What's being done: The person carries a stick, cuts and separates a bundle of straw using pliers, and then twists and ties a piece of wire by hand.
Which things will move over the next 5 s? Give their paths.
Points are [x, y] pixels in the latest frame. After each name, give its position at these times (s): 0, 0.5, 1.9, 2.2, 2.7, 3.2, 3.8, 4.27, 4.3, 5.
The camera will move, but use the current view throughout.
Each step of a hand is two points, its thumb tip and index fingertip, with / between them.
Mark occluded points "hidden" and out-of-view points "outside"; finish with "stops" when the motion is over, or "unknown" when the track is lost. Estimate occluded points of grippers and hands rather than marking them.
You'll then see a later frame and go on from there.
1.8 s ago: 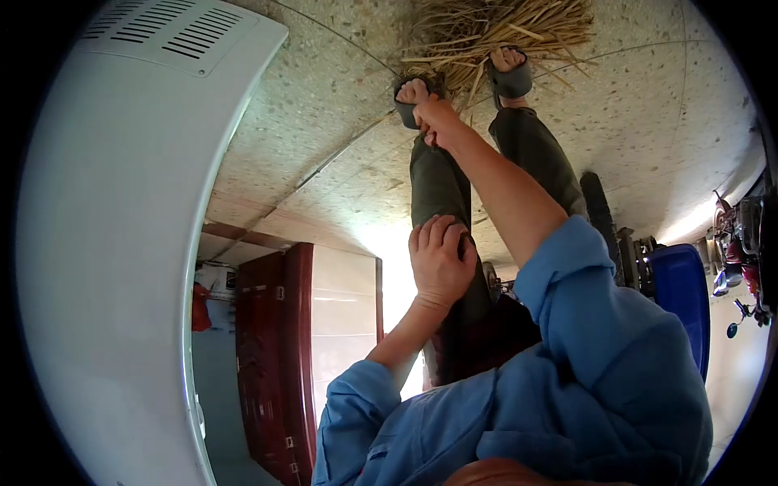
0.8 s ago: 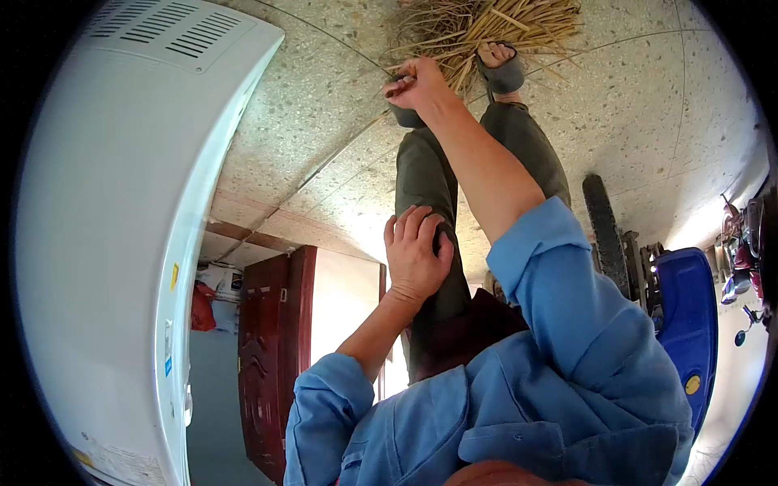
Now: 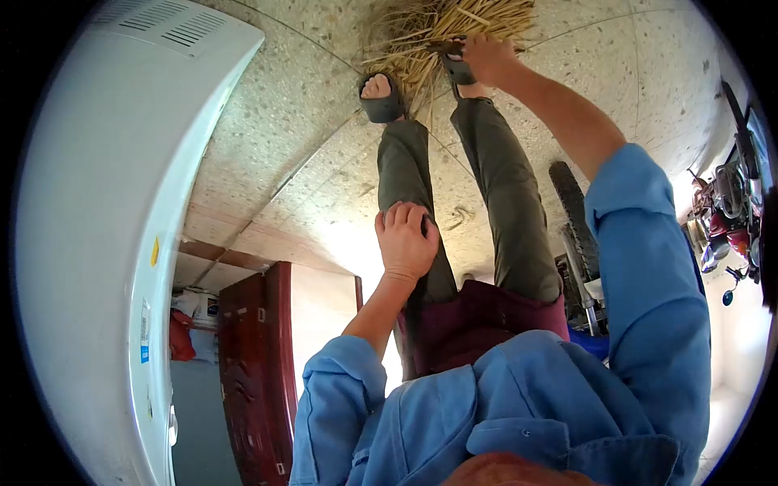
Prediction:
orange-handled pliers: [459, 49] [458, 36] [431, 37] [431, 36] [434, 36] [445, 48] [451, 53] [450, 70] stops
left hand: [427, 220]/[423, 212] [435, 223]/[430, 214] [436, 210]/[433, 205] [436, 210]/[433, 206] [441, 210]/[440, 205] [440, 210]/[439, 205] [434, 211]/[433, 206] [430, 209]/[428, 204] [430, 208]/[429, 203] [439, 206]/[436, 199]
right hand: [474, 62]/[470, 40] [467, 54]/[454, 26] [460, 39]/[445, 34] [457, 44]/[449, 38] [460, 43]/[459, 36] [469, 48]/[451, 40] [479, 63]/[472, 39] [456, 87]/[466, 89] [454, 85]/[465, 94] [437, 74]/[458, 69]

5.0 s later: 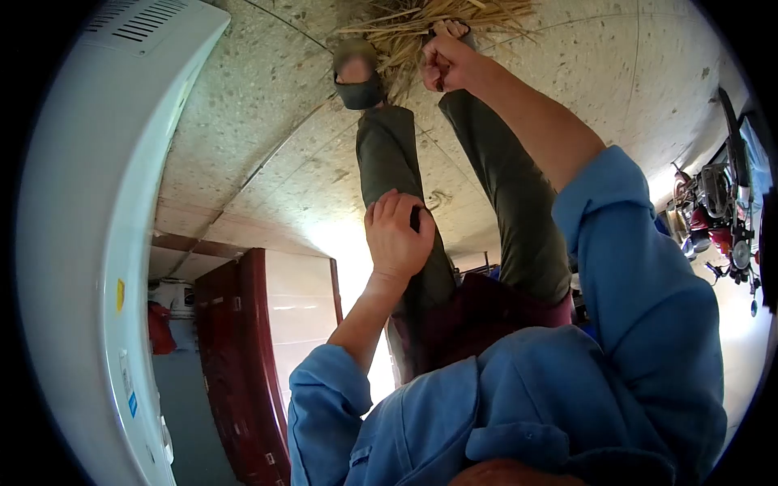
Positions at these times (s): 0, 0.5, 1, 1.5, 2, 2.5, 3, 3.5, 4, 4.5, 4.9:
orange-handled pliers: [435, 58] [461, 95] [457, 45] [443, 48] [439, 61] [432, 54] [425, 26] [461, 194] [481, 163] [464, 163] [474, 216]
straw bundle tied to a stick: [419, 21] [419, 21] [419, 21] [419, 21] [419, 21] [419, 21] [419, 21] [419, 21] [398, 34] [470, 69] [456, 89]
left hand: [421, 210]/[418, 203] [399, 222]/[397, 217] [417, 229]/[414, 224] [451, 219]/[450, 214] [439, 211]/[440, 203] [444, 207]/[443, 197] [448, 214]/[448, 206] [385, 192]/[376, 179] [324, 116]/[312, 109] [347, 137]/[334, 138] [312, 161]/[299, 163]
right hand: [422, 61]/[447, 55] [468, 118]/[460, 102] [469, 63]/[469, 36] [458, 69]/[453, 41] [434, 75]/[452, 79] [425, 42]/[434, 47] [430, 20]/[430, 17] [460, 201]/[456, 185] [478, 195]/[468, 171] [461, 196]/[453, 174] [463, 252]/[457, 229]

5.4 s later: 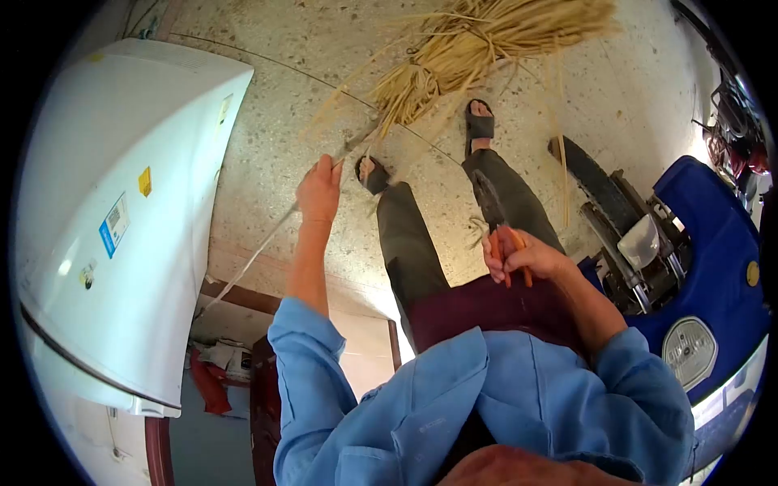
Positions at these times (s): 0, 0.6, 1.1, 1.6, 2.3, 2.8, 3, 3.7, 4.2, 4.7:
orange-handled pliers: [500, 228] [540, 157] [574, 163] hidden hidden hidden hidden hidden [640, 249] [621, 324]
straw bundle tied to a stick: [468, 46] [515, 92] [551, 104] [591, 111] [584, 135] [581, 141] [593, 165] [625, 196] [615, 129] [623, 117]
left hand: [340, 164]/[327, 168] [396, 197]/[390, 187] [432, 225]/[428, 213] [471, 256]/[463, 244] [610, 251]/[611, 231] [614, 268]/[592, 236] [595, 329]/[586, 261] [625, 378]/[639, 297] [597, 281]/[627, 204] [638, 283]/[651, 198]
right hand: [510, 273]/[493, 255] [526, 156]/[520, 156] [576, 148]/[552, 140] [640, 177]/[621, 145] [636, 207]/[609, 172] [645, 222]/[622, 181] [653, 246]/[635, 187] [671, 242]/[647, 200] [669, 248]/[647, 216] [611, 353]/[601, 319]

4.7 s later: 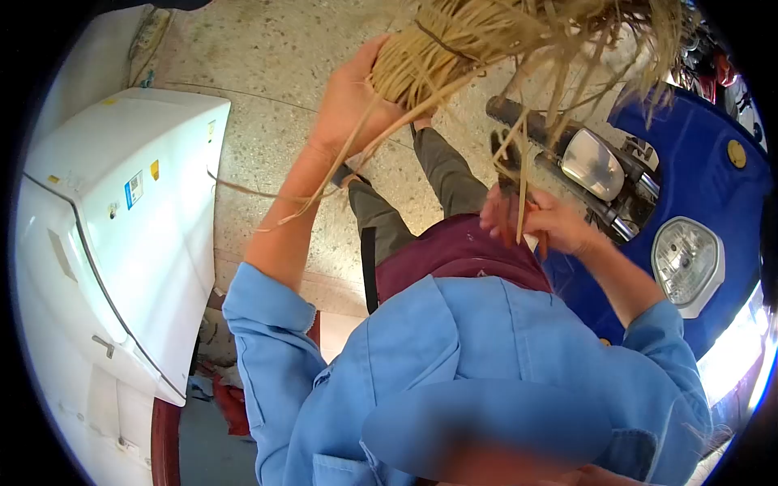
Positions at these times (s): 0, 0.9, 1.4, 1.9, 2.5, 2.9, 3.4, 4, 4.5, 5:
orange-handled pliers: [515, 194] [587, 302] hidden [726, 201] [649, 252] [486, 155] [362, 59] [364, 64] [370, 75] [358, 49]
straw bundle tied to a stick: [480, 36] outside outside outside outside [455, 5] [362, 22] stops
left hand: [436, 108]/[407, 47] [368, 232]/[385, 195] [533, 194]/[487, 116] [596, 155]/[584, 25] [489, 275]/[490, 150] [368, 167]/[369, 120] [304, 201]/[295, 194] [370, 163]/[341, 151] [378, 109]/[368, 95] [365, 94]/[360, 91]
right hand: [516, 230]/[490, 196] [592, 329]/[615, 282] unknown

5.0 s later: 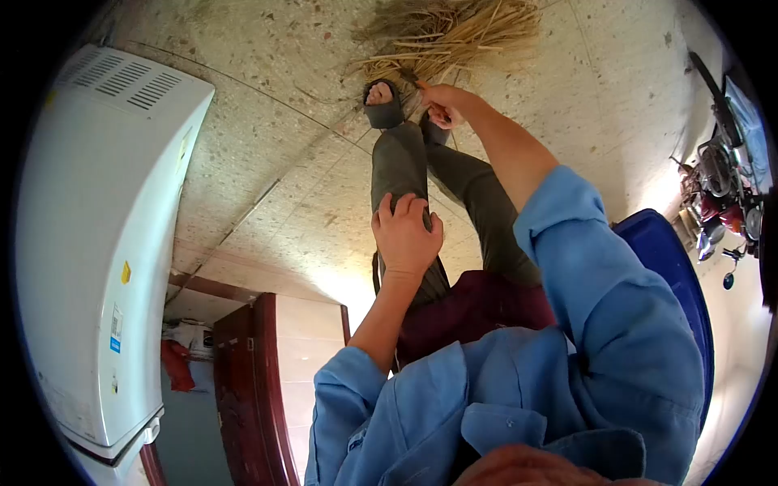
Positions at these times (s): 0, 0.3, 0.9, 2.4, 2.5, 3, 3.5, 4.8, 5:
orange-handled pliers: [423, 91] [416, 89] [432, 82] [441, 88] [446, 89] [437, 81] [418, 64] [435, 55] [436, 49]
straw bundle tied to a stick: [452, 44] [452, 44] [452, 44] [433, 42] [433, 41] [434, 41] [433, 42] [420, 40] [426, 39]
left hand: [430, 218]/[423, 206] [441, 216]/[434, 206] [482, 201]/[478, 194] [400, 79]/[401, 60] [399, 80]/[401, 62] [392, 59]/[391, 55] [402, 67]/[398, 57] [404, 73]/[395, 65] [417, 76]/[409, 68]
right hand: [423, 104]/[439, 104] [408, 86]/[426, 97] [417, 67]/[432, 85] [456, 112]/[456, 109] [468, 110]/[464, 104] [449, 101]/[453, 95] [418, 68]/[418, 70] [456, 62]/[440, 56] [462, 53]/[434, 50]

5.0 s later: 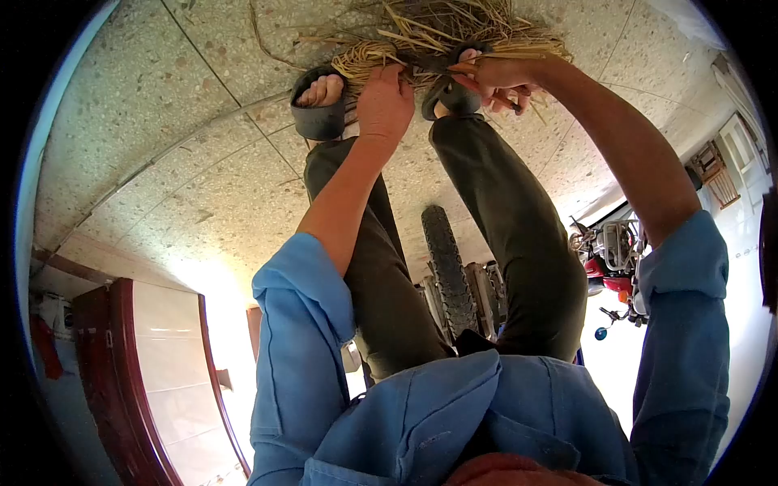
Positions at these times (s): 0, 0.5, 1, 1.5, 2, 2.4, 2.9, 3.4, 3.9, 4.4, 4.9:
orange-handled pliers: [459, 70] [458, 48] [432, 65] [455, 57] [437, 63] [441, 71] [424, 91] [432, 102] [441, 102] [466, 86] [475, 69]
left hand: [403, 84]/[397, 67] [397, 101]/[401, 68] [385, 81]/[390, 50] [373, 81]/[387, 51] [381, 81]/[389, 49] [394, 87]/[392, 43] [399, 84]/[393, 38] [396, 81]/[395, 46] [395, 78]/[400, 52] [400, 81]/[395, 47] [405, 85]/[404, 63]
right hand: [496, 100]/[451, 66] [492, 45]/[473, 48] [454, 87]/[433, 66] [486, 65]/[460, 60] [459, 73]/[457, 73] [458, 94]/[450, 88] [421, 110]/[428, 107] [430, 132]/[433, 130] [441, 122]/[443, 125] [493, 114]/[498, 109] [484, 98]/[485, 98]

